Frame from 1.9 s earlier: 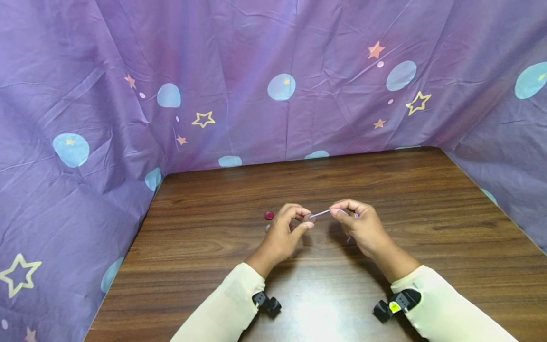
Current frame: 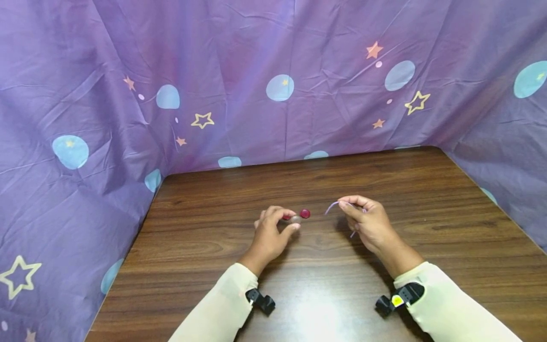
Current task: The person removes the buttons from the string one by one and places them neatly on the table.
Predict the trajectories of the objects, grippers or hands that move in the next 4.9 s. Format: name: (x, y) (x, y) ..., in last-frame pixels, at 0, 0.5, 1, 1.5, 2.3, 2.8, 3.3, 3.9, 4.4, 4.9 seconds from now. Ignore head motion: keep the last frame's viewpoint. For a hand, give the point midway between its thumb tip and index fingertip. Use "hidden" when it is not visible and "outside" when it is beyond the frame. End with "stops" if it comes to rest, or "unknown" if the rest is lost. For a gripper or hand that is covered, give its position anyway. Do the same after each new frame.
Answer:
purple string with buttons: (349, 204) (349, 205) (348, 204) (348, 204) (348, 204) (349, 204) (349, 206) (351, 207) (354, 202) (361, 199)
translucent gray button: (296, 220) (291, 221) (288, 222) (288, 222) (288, 224) stops
right hand: (346, 202) (346, 202) (346, 203) (345, 203) (345, 203) (345, 203) (344, 205) (342, 205) (352, 199) (356, 191)

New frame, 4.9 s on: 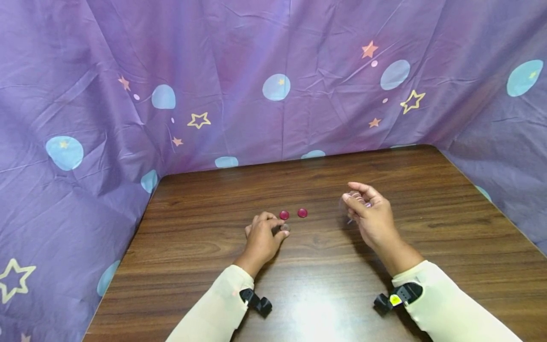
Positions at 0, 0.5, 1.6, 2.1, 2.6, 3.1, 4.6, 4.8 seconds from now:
purple string with buttons: (357, 198) (358, 197) (353, 197) (350, 198) (353, 198) (354, 201) (339, 219) (337, 222)
translucent gray button: hidden hidden hidden hidden hidden (348, 198) (325, 216) (322, 220)
left hand: (295, 226) (295, 226) (294, 218) (291, 215) (291, 214) (292, 214) (310, 222) (312, 224)
right hand: (353, 190) (353, 195) (353, 192) (349, 193) (350, 195) (349, 196) (330, 215) (328, 218)

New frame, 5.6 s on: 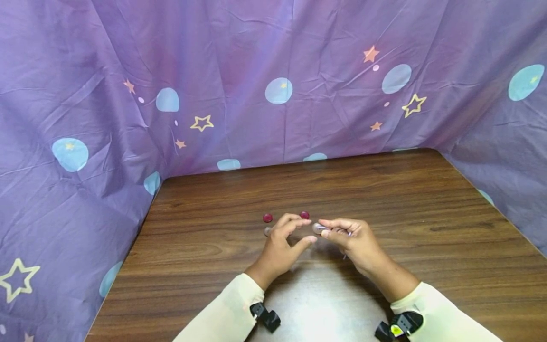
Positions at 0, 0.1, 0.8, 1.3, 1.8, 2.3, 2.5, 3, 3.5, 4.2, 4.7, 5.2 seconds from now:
purple string with buttons: (334, 230) (333, 230) (331, 234) (331, 233) (332, 231) (330, 231) (330, 231) (332, 227) (335, 224) (337, 221) (338, 221) (348, 216)
translucent gray button: (317, 228) (316, 229) (313, 232) (312, 232) (311, 231) (310, 230) (311, 230) (309, 229) (309, 229) (305, 226) stops
right hand: (326, 226) (325, 228) (324, 231) (325, 231) (326, 230) (326, 230) (326, 231) (329, 227) (333, 222) (336, 219) (338, 218) (343, 213)

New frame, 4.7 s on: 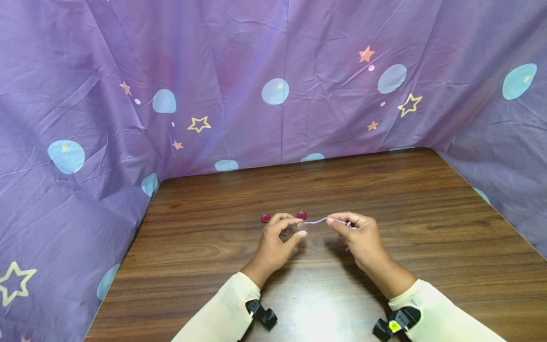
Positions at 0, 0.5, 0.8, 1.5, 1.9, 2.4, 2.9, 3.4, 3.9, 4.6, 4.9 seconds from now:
purple string with buttons: (335, 220) (345, 216) (348, 214) (348, 214) (346, 214) (354, 210) (362, 210) (380, 204) (402, 202) (402, 207) (401, 207)
right hand: (335, 218) (340, 213) (343, 209) (344, 210) (343, 211) (348, 207) (357, 206) (374, 200) (396, 197) (400, 199) (398, 204)

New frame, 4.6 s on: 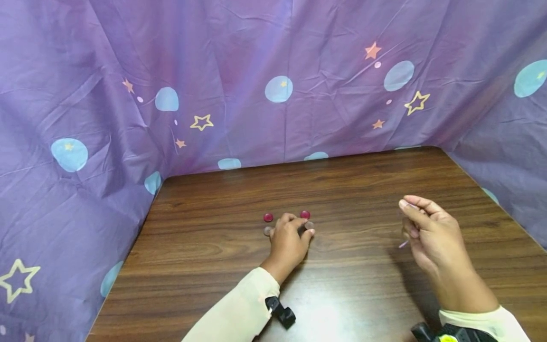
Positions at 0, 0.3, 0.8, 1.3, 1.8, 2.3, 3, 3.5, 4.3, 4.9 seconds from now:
purple string with buttons: (409, 208) (407, 208) (404, 210) (408, 215) stops
right hand: (406, 200) (404, 205) (396, 206) (395, 208) (390, 210) stops

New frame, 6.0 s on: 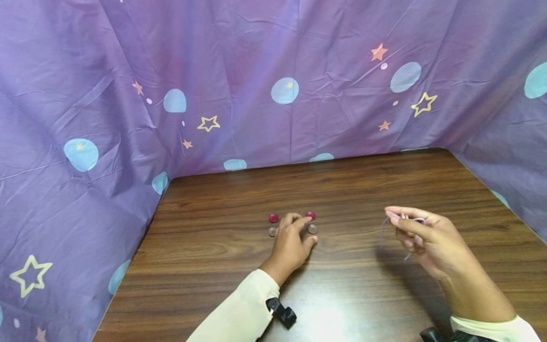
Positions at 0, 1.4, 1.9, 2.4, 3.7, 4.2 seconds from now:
purple string with buttons: (409, 219) (382, 229) (370, 234) (364, 241) (352, 252) (352, 252)
light pink button: (392, 215) (363, 224) (350, 231) (341, 238) (332, 250) (331, 251)
left hand: (322, 226) (330, 238) (331, 241) (332, 240) (338, 249) (338, 251)
right hand: (395, 213) (368, 224) (355, 231) (347, 239) (339, 251) (339, 251)

